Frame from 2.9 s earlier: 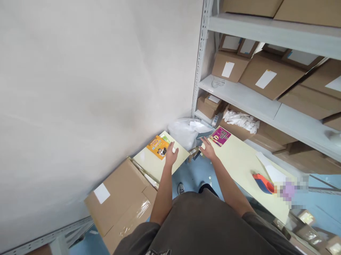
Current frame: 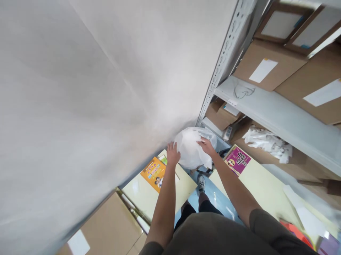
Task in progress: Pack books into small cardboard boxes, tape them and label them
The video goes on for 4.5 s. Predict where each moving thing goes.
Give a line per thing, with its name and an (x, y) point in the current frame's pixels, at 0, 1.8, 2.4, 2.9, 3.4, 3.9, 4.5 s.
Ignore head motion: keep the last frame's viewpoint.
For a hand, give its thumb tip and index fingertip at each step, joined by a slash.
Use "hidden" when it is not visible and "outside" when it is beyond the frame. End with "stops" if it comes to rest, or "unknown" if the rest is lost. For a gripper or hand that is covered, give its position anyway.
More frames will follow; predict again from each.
white foam wrapping sheet: (188, 144) (180, 140) (199, 146) (174, 137) (162, 136) (186, 132) (244, 176)
clear plastic bag of foam sheets: (195, 147) (203, 146) (202, 152) (198, 147) (195, 149) (190, 148) (190, 148)
left hand: (178, 152)/(176, 142) (176, 141)/(173, 139) (192, 139)/(190, 139) (158, 135)/(155, 135) (139, 139)/(134, 131) (172, 130)/(168, 124) (229, 163)/(225, 158)
right hand: (196, 141)/(198, 142) (211, 138)/(211, 137) (208, 142)/(206, 141) (205, 137)/(207, 139) (193, 149)/(196, 151) (213, 151)/(212, 146) (281, 211)/(280, 209)

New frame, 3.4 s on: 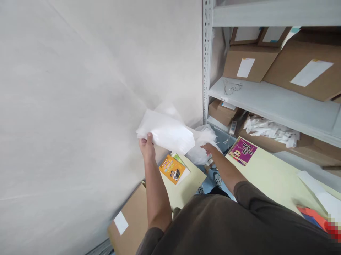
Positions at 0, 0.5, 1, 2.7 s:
white foam wrapping sheet: (166, 131) (185, 128) (243, 160) (260, 182)
left hand: (150, 133)/(148, 129) (172, 127)/(170, 123) (226, 149)/(223, 145) (239, 166)/(235, 165)
right hand: (197, 143)/(200, 145) (209, 140)/(209, 137) (281, 188)/(283, 188) (300, 208)/(304, 208)

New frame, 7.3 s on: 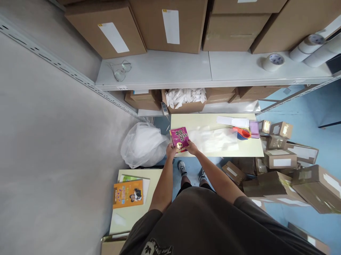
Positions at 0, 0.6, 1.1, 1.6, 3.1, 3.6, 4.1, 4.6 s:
purple book: (180, 139) (194, 134) (195, 137) (193, 137) (196, 137) (194, 136) (178, 126) (178, 126)
white foam wrapping sheet: (211, 140) (216, 140) (214, 141) (208, 140) (202, 140) (196, 139) (179, 128) (180, 128)
left hand: (178, 145)/(175, 144) (206, 145)/(205, 136) (213, 155)/(210, 149) (190, 144)/(189, 144) (193, 145)/(189, 140) (188, 146)/(188, 140) (174, 133)/(173, 130) unknown

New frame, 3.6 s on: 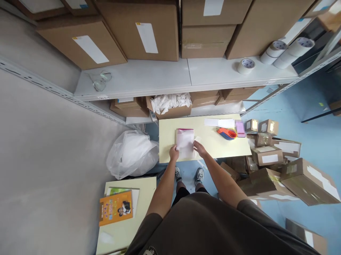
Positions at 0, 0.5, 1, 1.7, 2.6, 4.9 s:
purple book: (185, 140) (169, 131) (168, 131) (166, 131) (168, 134) (168, 134)
white foam wrapping sheet: (186, 143) (170, 134) stops
left hand: (178, 151)/(178, 145) (164, 139)/(163, 136) unknown
right hand: (193, 142)/(192, 139) (173, 131)/(172, 129) (175, 133)/(177, 129) (196, 135)/(195, 126) (197, 149)/(193, 136) outside

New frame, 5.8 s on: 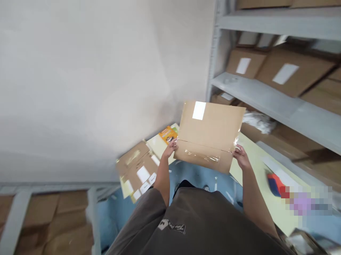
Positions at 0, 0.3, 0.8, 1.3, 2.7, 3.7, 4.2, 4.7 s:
cardboard box with white label: (208, 135) (235, 126) (234, 121) (254, 132) (274, 146) (268, 142) (262, 142) (260, 140)
left hand: (180, 146)/(180, 137) (198, 134)/(199, 127) (211, 119)/(213, 119) (242, 141)/(242, 139) (239, 131)/(240, 123) stops
right hand: (231, 151)/(234, 145) (250, 154)/(254, 150) (245, 152)/(249, 150) (238, 163)/(246, 155) (269, 168)/(280, 166) (271, 165)/(272, 163) (271, 163)/(283, 162) (279, 159)/(278, 158)

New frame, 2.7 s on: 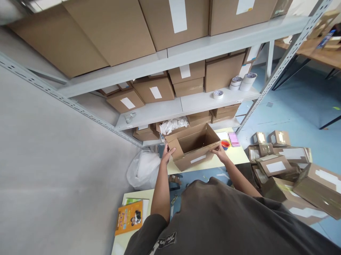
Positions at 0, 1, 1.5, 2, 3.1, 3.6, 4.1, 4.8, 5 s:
cardboard box with white label: (193, 147) (191, 148) (191, 149) (190, 148) (197, 153) stops
right hand: (210, 150)/(212, 141) (208, 147)/(208, 144) (208, 145)/(211, 136) (207, 140)/(207, 138) (212, 144)/(212, 143) stops

